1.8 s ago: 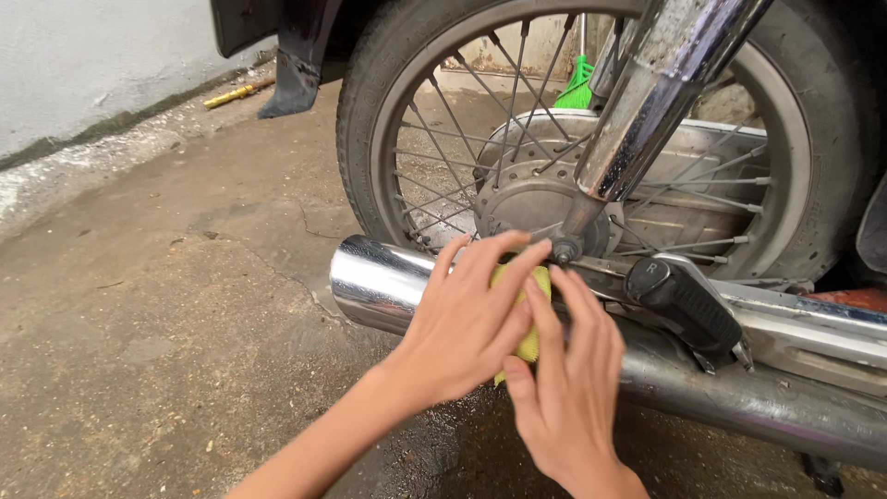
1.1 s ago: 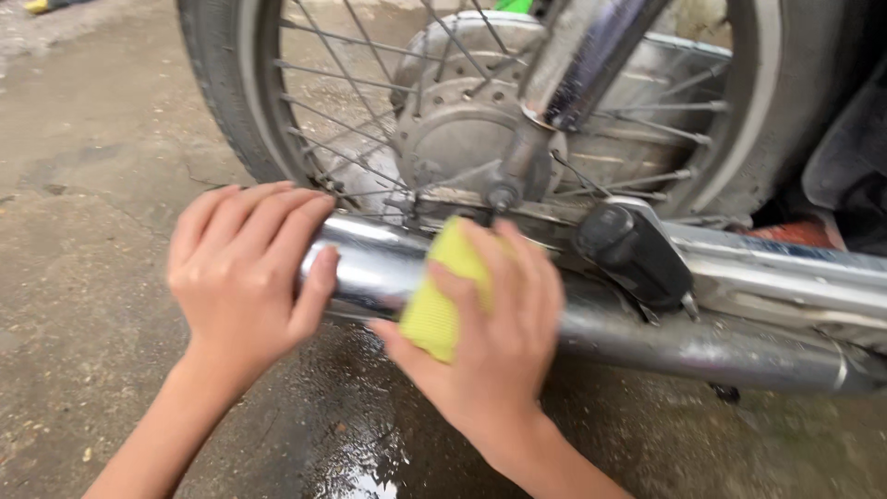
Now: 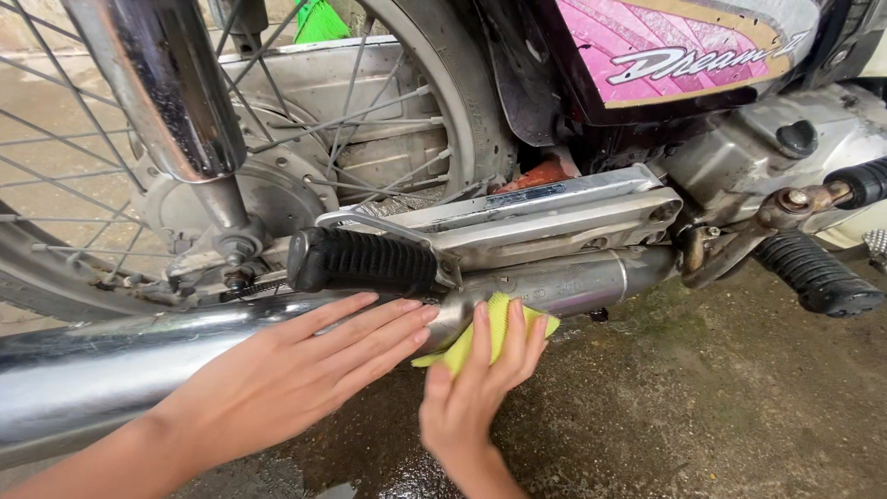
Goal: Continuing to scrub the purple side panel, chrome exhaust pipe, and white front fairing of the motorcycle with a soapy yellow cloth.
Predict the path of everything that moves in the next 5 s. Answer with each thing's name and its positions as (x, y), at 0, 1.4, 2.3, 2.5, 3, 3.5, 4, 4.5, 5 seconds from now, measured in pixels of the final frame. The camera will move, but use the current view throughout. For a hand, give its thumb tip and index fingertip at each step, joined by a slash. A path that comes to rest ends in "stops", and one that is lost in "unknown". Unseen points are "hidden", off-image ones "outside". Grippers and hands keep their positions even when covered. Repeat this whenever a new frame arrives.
yellow cloth: (485, 333) (579, 300) (504, 306) (554, 296) (570, 287) (516, 311) (481, 332) (345, 383) (197, 398)
left hand: (353, 379)/(425, 336) (342, 386)/(423, 340) (346, 385)/(418, 338) (342, 383)/(416, 343) (341, 387)/(413, 343) (345, 378)/(416, 340) (349, 378)/(409, 340) (143, 457)/(155, 385) (66, 480)/(55, 381)
right hand: (445, 369)/(482, 309) (549, 301)/(589, 281) (484, 331)/(484, 289) (583, 300)/(566, 260) (554, 279)/(575, 255) (489, 322)/(507, 291) (457, 359)/(480, 316) (305, 427)/(318, 380) (165, 428)/(183, 368)

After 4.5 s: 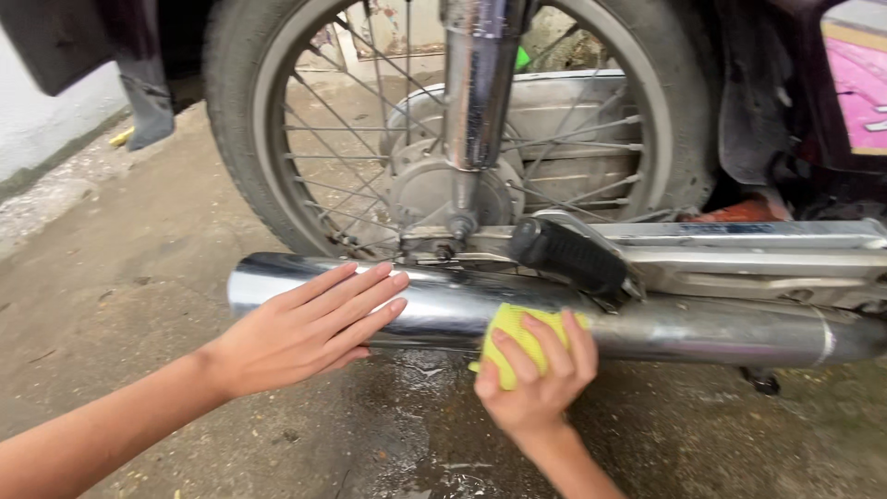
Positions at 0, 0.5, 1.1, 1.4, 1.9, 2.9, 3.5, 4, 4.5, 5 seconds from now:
yellow cloth: (527, 344) (435, 315) (413, 308) (336, 305) (385, 307) (344, 306) (342, 301) (330, 279) (306, 278) (284, 305)
left hand: (370, 352)/(403, 300) (330, 349)/(350, 279) (295, 363)/(307, 276) (284, 283)/(276, 214) (402, 306)/(372, 272) (364, 304)/(355, 254) (369, 307)/(370, 259) (358, 263)/(364, 255) (324, 275)/(325, 234) (299, 339)/(311, 267)
right hand: (491, 367)/(503, 335) (417, 327)/(426, 292) (400, 305)/(409, 272) (333, 304)/(339, 266) (433, 325)/(433, 261) (466, 277)/(459, 274) (467, 274)/(456, 272) (466, 269)/(455, 266) (466, 270)/(455, 267) (462, 276)/(453, 264)

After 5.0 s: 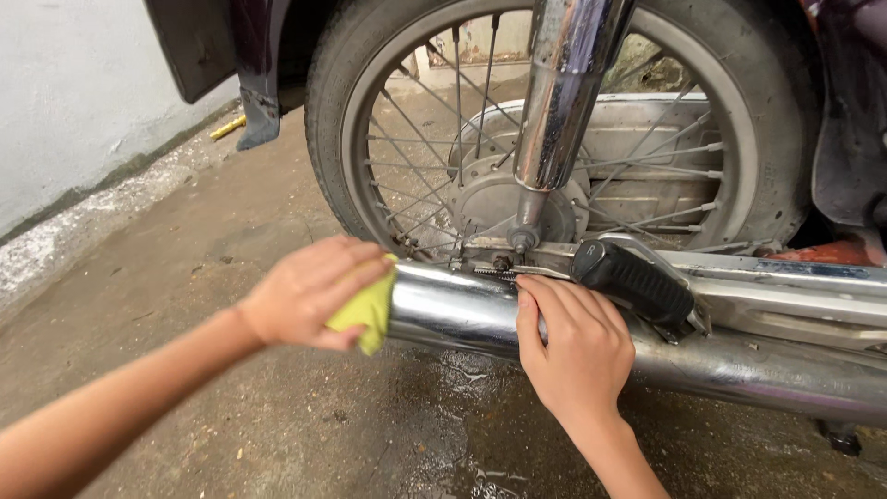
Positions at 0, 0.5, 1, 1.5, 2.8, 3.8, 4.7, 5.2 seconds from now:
yellow cloth: (363, 302) (423, 316) (459, 316) (395, 288) (446, 308) (514, 316) (507, 339) (550, 346)
left hand: (374, 335)/(389, 270) (444, 332)/(446, 279) (481, 367)/(476, 290) (407, 280)/(402, 254) (429, 286)/(447, 265) (433, 359)/(456, 304) (441, 356)/(449, 301) (445, 360)/(454, 302)
right hand: (529, 294)/(520, 281) (523, 291)/(515, 284) (514, 299)/(514, 286) (520, 304)/(515, 291) (437, 321)/(446, 271) (471, 324)/(476, 290) (466, 357)/(468, 338) (516, 370)/(522, 360)

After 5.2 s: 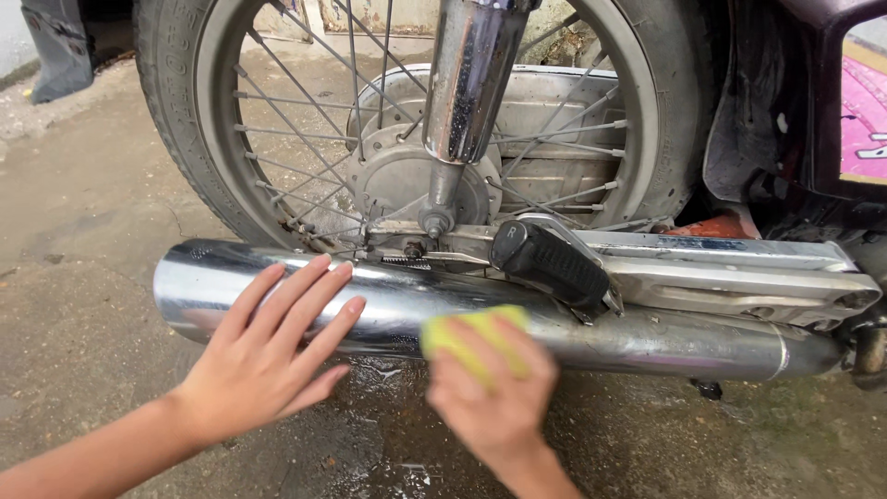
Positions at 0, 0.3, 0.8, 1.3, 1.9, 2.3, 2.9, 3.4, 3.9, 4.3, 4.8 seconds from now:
yellow cloth: (474, 341) (427, 331) (474, 342) (538, 342) (454, 333) (464, 323) (567, 352) (575, 356) (472, 316) (440, 313) (355, 298)
left hand: (353, 370)/(360, 300) (352, 377)/(361, 304) (357, 390)/(364, 312) (360, 382)/(381, 305) (369, 375)/(366, 284) (378, 367)/(368, 277) (390, 368)/(378, 277) (374, 374)/(373, 280) (330, 394)/(342, 296) (324, 394)/(331, 294) (414, 392)/(378, 254)
right hand: (437, 372)/(443, 360) (398, 355)/(373, 346) (433, 365)/(429, 345) (504, 353)/(512, 340) (413, 351)/(429, 330) (411, 337)/(433, 317) (525, 362)/(554, 344) (539, 354)/(563, 347) (430, 311)/(447, 275) (416, 343)/(432, 274) (364, 350)/(354, 263)

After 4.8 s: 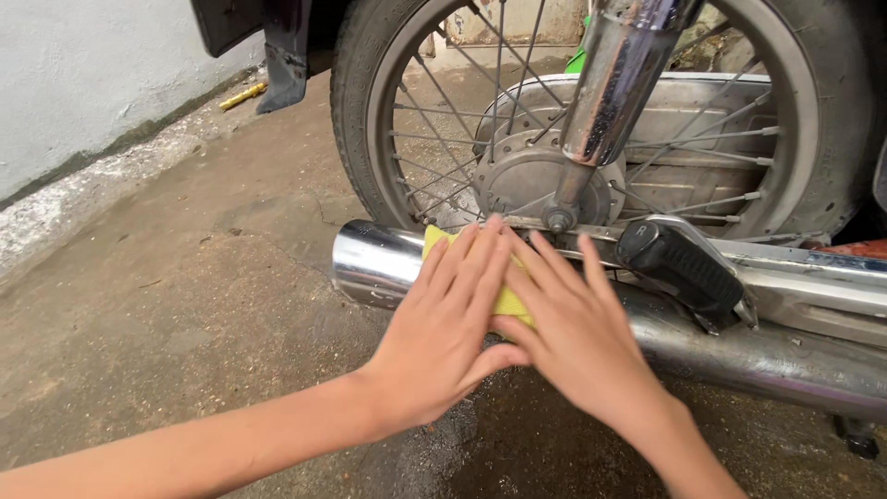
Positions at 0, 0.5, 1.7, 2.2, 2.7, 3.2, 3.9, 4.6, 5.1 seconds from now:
yellow cloth: (485, 277) (436, 273) (394, 270) (401, 267) (458, 284) (421, 270) (457, 278) (529, 279) (520, 313)
left hand: (532, 359)/(510, 242) (444, 309)/(464, 251) (439, 314)/(420, 246) (443, 315)/(423, 246) (504, 337)/(488, 267) (456, 303)/(441, 239) (478, 302)/(469, 244) (547, 317)/(540, 225) (459, 329)/(433, 235)
right hand: (486, 323)/(484, 249) (541, 337)/(547, 266) (554, 323)/(552, 271) (571, 310)/(552, 271) (572, 303)/(555, 270) (579, 292)/(563, 269) (599, 277)/(574, 276) (534, 300)/(548, 234) (505, 360)/(519, 277)

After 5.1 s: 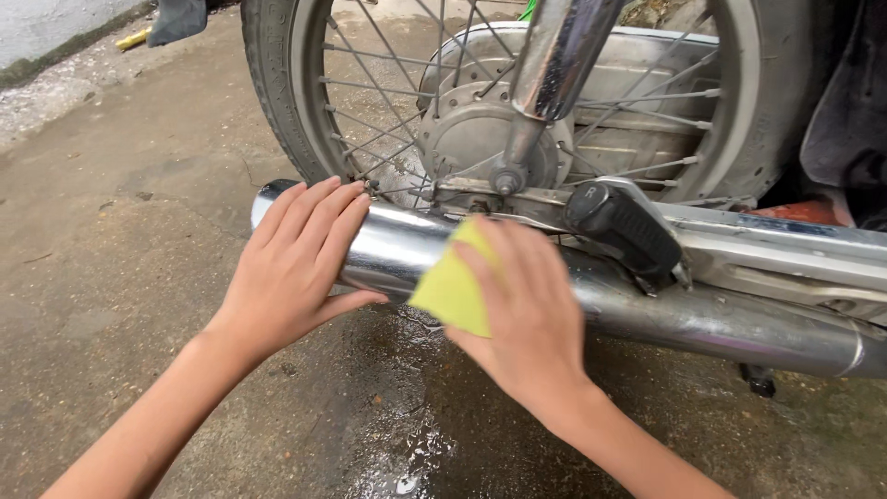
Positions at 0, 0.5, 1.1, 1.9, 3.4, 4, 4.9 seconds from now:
left hand: (394, 302)/(365, 198) (388, 307)/(360, 204) (371, 299)/(397, 235) outside outside outside outside
right hand: (445, 333)/(460, 245) (425, 308)/(468, 252) (468, 334)/(438, 282) unknown

